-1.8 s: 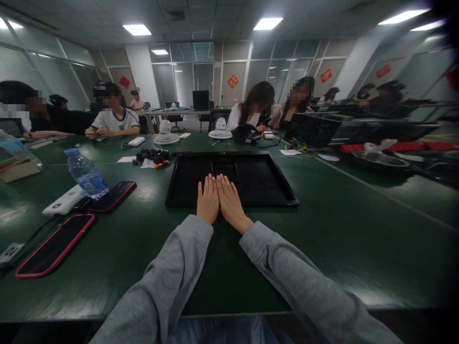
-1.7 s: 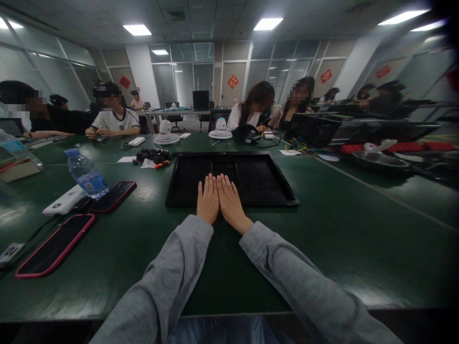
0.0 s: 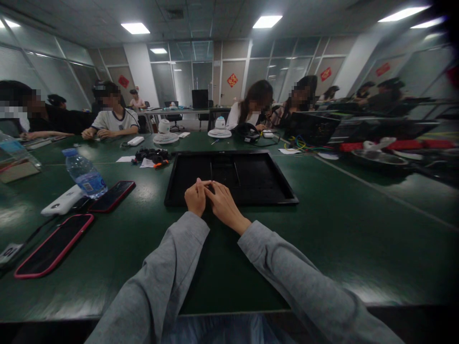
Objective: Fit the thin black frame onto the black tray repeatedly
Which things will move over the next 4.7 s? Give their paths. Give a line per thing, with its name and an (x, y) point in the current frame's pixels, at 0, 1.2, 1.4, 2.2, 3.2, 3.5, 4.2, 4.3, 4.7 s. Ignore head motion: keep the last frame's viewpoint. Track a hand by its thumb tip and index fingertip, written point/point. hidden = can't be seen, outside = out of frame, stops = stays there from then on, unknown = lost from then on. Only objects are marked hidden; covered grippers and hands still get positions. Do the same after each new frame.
left hand: (200, 179)/(210, 181) (195, 179)/(209, 183) (193, 179)/(209, 184) (196, 181)/(196, 174) (197, 188)/(194, 179) (196, 188)/(192, 179) (196, 187)/(193, 179) (196, 187)/(193, 179) (190, 180)/(190, 172)
right hand: (213, 199)/(200, 186) (212, 197)/(198, 184) (213, 197)/(198, 184) (248, 181)/(252, 167) (243, 184)/(248, 173) (241, 182)/(246, 172) (241, 182)/(245, 172) (242, 182)/(245, 172) (254, 178)/(251, 166)

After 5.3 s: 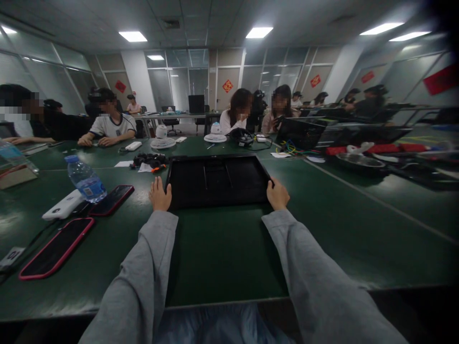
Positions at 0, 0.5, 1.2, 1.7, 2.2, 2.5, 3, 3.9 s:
left hand: (169, 185)/(160, 177) (170, 188)/(168, 183) (165, 185)/(166, 184) (165, 185)/(164, 184) (166, 185)/(166, 188) (170, 186)/(168, 187) (169, 185)/(168, 185) (175, 183)/(166, 172)
right hand: (271, 182)/(273, 177) (279, 188)/(277, 181) (270, 184)/(272, 182) (270, 184)/(270, 182) (270, 184)/(270, 181) (270, 184)/(269, 181) (269, 185)/(269, 181) (249, 183)/(259, 168)

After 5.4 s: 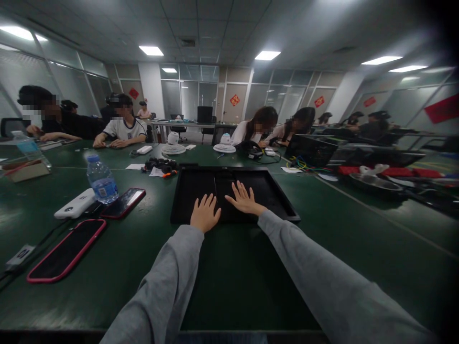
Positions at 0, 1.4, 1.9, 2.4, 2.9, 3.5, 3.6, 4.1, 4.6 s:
black plastic tray: (229, 194) (229, 194) (229, 194) (229, 194) (229, 194) (227, 193) (227, 193) (225, 193) (246, 190)
thin black rectangular frame: (229, 193) (229, 193) (229, 193) (229, 193) (229, 193) (226, 192) (227, 192) (224, 192) (244, 189)
left hand: (220, 209)/(217, 197) (215, 206)/(215, 203) (183, 199)/(176, 192) (179, 199)/(176, 196) (179, 197)/(175, 196) (171, 194)/(169, 194) (169, 194)/(166, 193) (164, 195)/(160, 192) (165, 196)/(160, 193)

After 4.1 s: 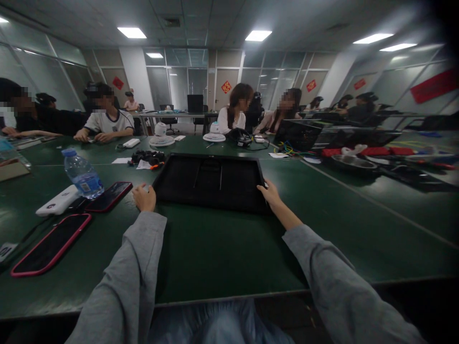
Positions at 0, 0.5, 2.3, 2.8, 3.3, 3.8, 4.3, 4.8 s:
black plastic tray: (210, 181) (229, 177) (331, 176) stops
thin black rectangular frame: (210, 180) (229, 176) hidden (292, 149) (231, 159) (222, 158) stops
left hand: (150, 186)/(146, 184) (151, 187)/(146, 185) (153, 187)/(148, 185) (151, 184)/(145, 181) (170, 178)/(162, 173) (166, 184)/(166, 180) stops
right hand: (258, 186)/(258, 178) (273, 186)/(275, 178) unknown

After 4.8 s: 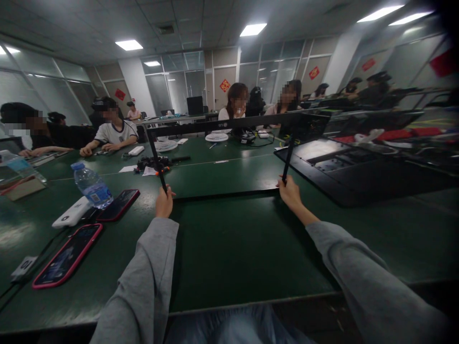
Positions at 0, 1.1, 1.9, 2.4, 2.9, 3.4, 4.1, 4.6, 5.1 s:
thin black rectangular frame: (224, 161) (220, 182) stops
left hand: (170, 188)/(169, 185) (172, 195)/(170, 197) stops

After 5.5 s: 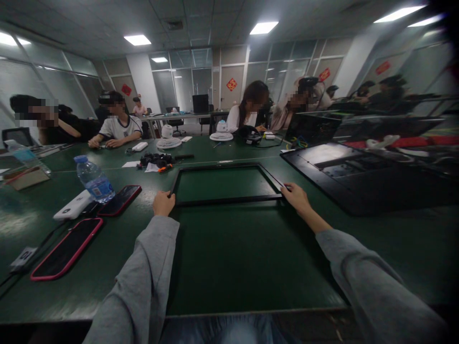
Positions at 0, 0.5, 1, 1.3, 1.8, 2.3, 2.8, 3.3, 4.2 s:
thin black rectangular frame: (225, 183) (229, 160) (235, 152) (232, 161) (228, 181) (229, 184) (228, 186) (230, 185) (229, 180)
left hand: (173, 194)/(171, 193) (171, 183)/(168, 177) (169, 180)/(161, 171) (172, 183)/(168, 175) (177, 193)/(176, 191) (178, 195)/(176, 194) (179, 193)/(177, 188) (201, 208)/(197, 196) (178, 194)/(173, 186)
right hand: (282, 188)/(283, 185) (293, 180)/(296, 171) (300, 176)/(303, 174) (297, 178)/(299, 176) (288, 187)/(289, 186) stops

